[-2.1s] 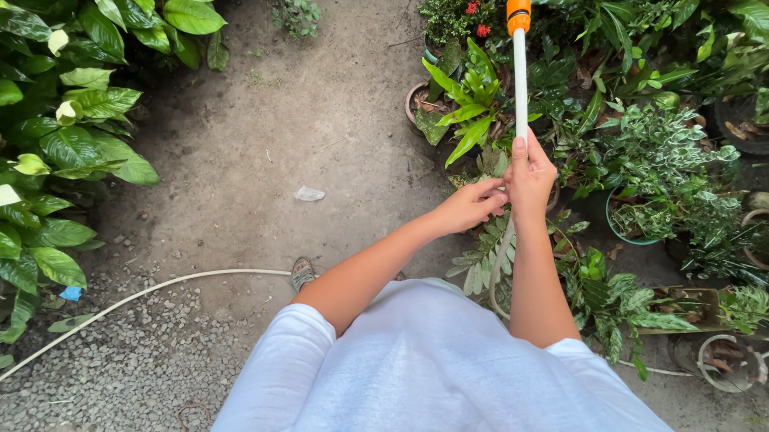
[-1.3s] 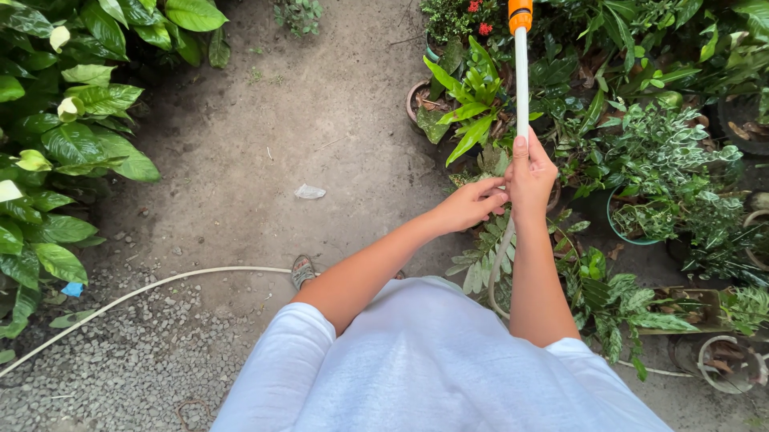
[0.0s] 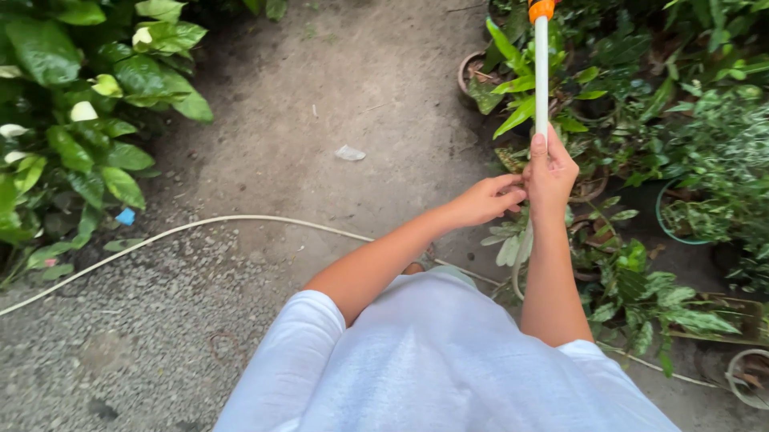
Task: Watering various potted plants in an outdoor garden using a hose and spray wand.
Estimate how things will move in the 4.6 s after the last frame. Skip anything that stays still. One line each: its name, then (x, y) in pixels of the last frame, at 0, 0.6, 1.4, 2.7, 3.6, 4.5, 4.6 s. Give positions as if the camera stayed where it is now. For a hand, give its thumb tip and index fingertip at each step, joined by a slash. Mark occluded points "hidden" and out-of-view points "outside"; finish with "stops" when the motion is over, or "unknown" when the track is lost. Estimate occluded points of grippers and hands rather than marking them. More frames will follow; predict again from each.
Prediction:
white garden hose with orange and black spray wand: (542, 62) (484, 91) (439, 101) (367, 122) (313, 152) (272, 196) (278, 189)
left hand: (523, 194)/(529, 180) (488, 213)/(495, 202) (461, 223)/(468, 216) (418, 227)/(430, 223) (388, 235)/(400, 239) (365, 244)/(377, 251) (369, 241)/(380, 249)
right hand: (538, 137)/(542, 123) (492, 161)/(493, 146) (457, 174)/(459, 159) (406, 186)/(406, 173) (365, 205)/(361, 194) (334, 224)/(330, 217) (339, 220)/(334, 214)

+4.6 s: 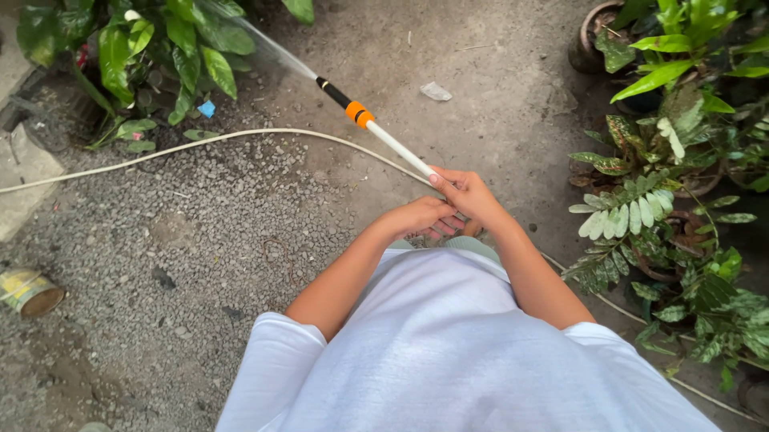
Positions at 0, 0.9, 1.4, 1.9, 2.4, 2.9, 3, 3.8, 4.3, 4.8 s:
white garden hose with orange and black spray wand: (377, 131) (469, 90) (509, 78) (571, 75) (630, 67) (683, 76) (693, 77) (730, 70) (671, 49) (619, 48)
left hand: (455, 208)/(461, 219) (514, 198)/(516, 208) (538, 195)/(538, 207) (566, 195)/(562, 205) (601, 193)/(596, 200) (629, 199)/(623, 204) (634, 200)/(629, 206) (647, 205)/(643, 208) (627, 198)/(625, 202) (612, 193)/(611, 201)
right hand: (433, 179)/(426, 171) (506, 159)/(500, 149) (537, 155)/(531, 145) (578, 149)/(575, 136) (628, 143)/(622, 130) (670, 148)/(666, 132) (679, 148)/(674, 134) (704, 153)/(697, 138) (668, 149)/(662, 131) (639, 151)/(631, 131)

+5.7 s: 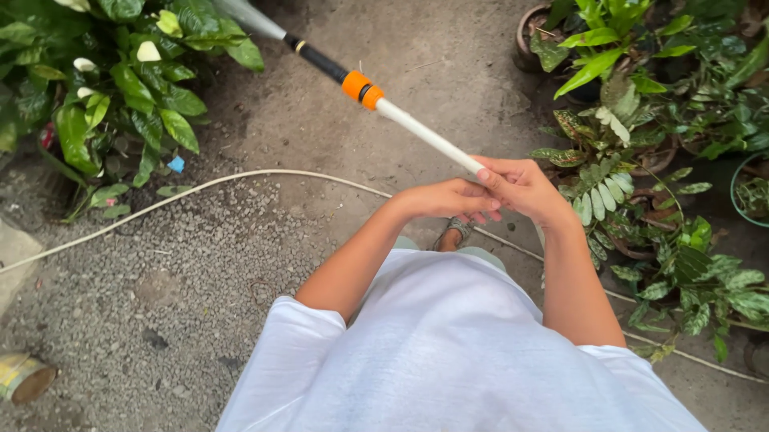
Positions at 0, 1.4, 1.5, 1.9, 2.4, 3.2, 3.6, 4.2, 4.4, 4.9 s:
white garden hose with orange and black spray wand: (390, 112) (661, 82) (649, 83) outside outside outside (711, 135) (626, 179) (578, 200) (619, 177)
left hand: (494, 203)/(501, 209) (510, 197)/(518, 203) (511, 195)/(521, 201) (505, 183)/(511, 193) (501, 181)/(506, 190) (497, 187)/(503, 197) (486, 192)/(491, 203) (481, 206)/(486, 216) (483, 211)/(487, 221) (499, 227)/(502, 239)
right hand: (481, 171)/(462, 162) (636, 164)/(631, 155) (634, 165)/(627, 156) outside outside (762, 235)/(755, 221) (682, 239)/(679, 227) (603, 266)/(603, 255) (575, 275)/(570, 265) (600, 275)/(597, 260)

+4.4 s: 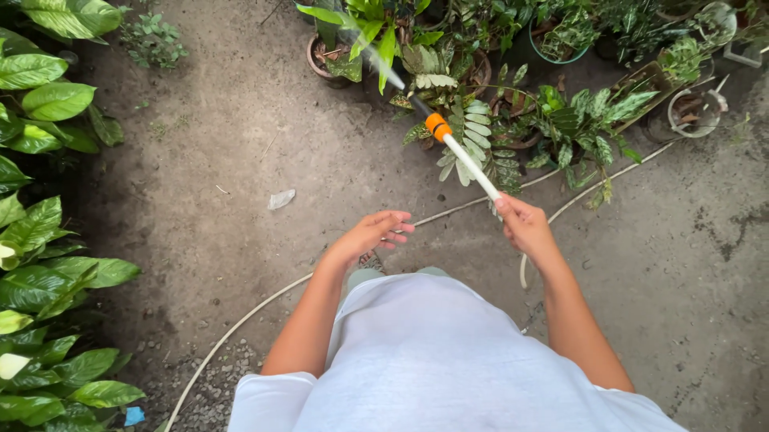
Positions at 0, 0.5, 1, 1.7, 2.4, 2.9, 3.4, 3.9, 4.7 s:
white garden hose with orange and black spray wand: (454, 146) (461, 112) (497, 82) (500, 90) (514, 84) (541, 112) (587, 102) (527, 121) (492, 142)
left hand: (397, 216)/(408, 217) (418, 219)/(430, 221) (392, 224)/(404, 223) (397, 227)/(409, 228) (398, 226)/(411, 228) (405, 227)/(416, 229) (406, 234)/(415, 237) stops
right hand: (500, 202)/(493, 195) (512, 194)/(504, 181) (529, 173)/(526, 160) (526, 181)/(521, 168) (531, 178)/(525, 164) (559, 192)/(553, 182) (581, 187)/(574, 176) (544, 197)/(540, 187) (518, 214)/(514, 202)

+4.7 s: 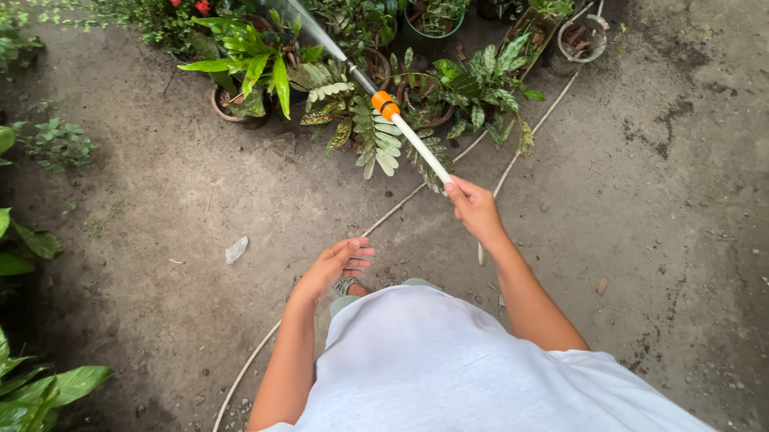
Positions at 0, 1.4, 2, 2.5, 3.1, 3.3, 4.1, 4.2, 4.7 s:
white garden hose with orange and black spray wand: (402, 127) (416, 136) (537, 115) (406, 168) (587, 144) (578, 152) (447, 174) (485, 163) (587, 163)
right hand: (449, 186)/(443, 176) (458, 200)/(455, 191) (541, 187)/(533, 175) (454, 225)/(451, 214) (578, 215)/(570, 205) (572, 218)/(566, 208) (479, 234)/(479, 224) (509, 227)/(507, 222) (580, 228)/(572, 218)

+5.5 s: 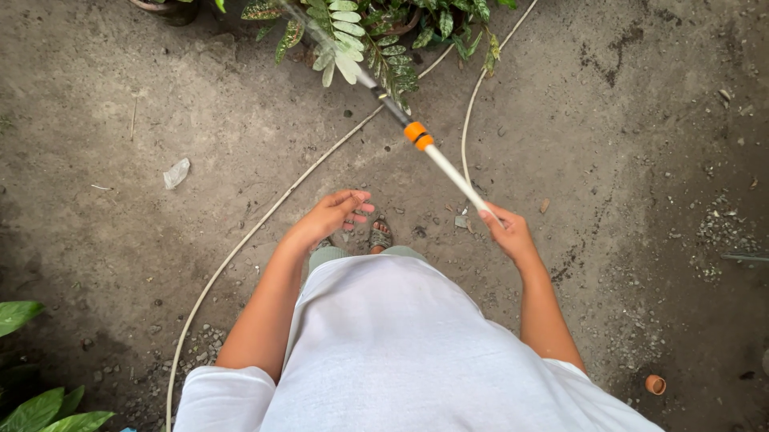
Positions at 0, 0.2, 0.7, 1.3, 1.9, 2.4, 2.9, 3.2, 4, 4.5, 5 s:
white garden hose with orange and black spray wand: (435, 155) (511, 138) (568, 150) (424, 184) (559, 144) (484, 110) (429, 92) (495, 62) outside outside outside
left hand: (359, 197)/(369, 196) (358, 198)/(369, 197) (362, 199)/(373, 198) (363, 199)/(374, 200) (357, 200)/(366, 202) (367, 191)/(377, 193) (347, 179)/(356, 181) (328, 165)/(339, 166) (296, 82)/(315, 86) (310, 68)/(325, 70) (299, 73)/(314, 74)
right hand: (483, 213)/(481, 203) (527, 207)/(523, 200) (561, 209)/(553, 201) (463, 233)/(463, 223) (548, 207)/(542, 198) (486, 193)/(486, 183) (458, 172)/(458, 159) (498, 143)/(497, 139) (577, 18)/(564, 14) outside outside

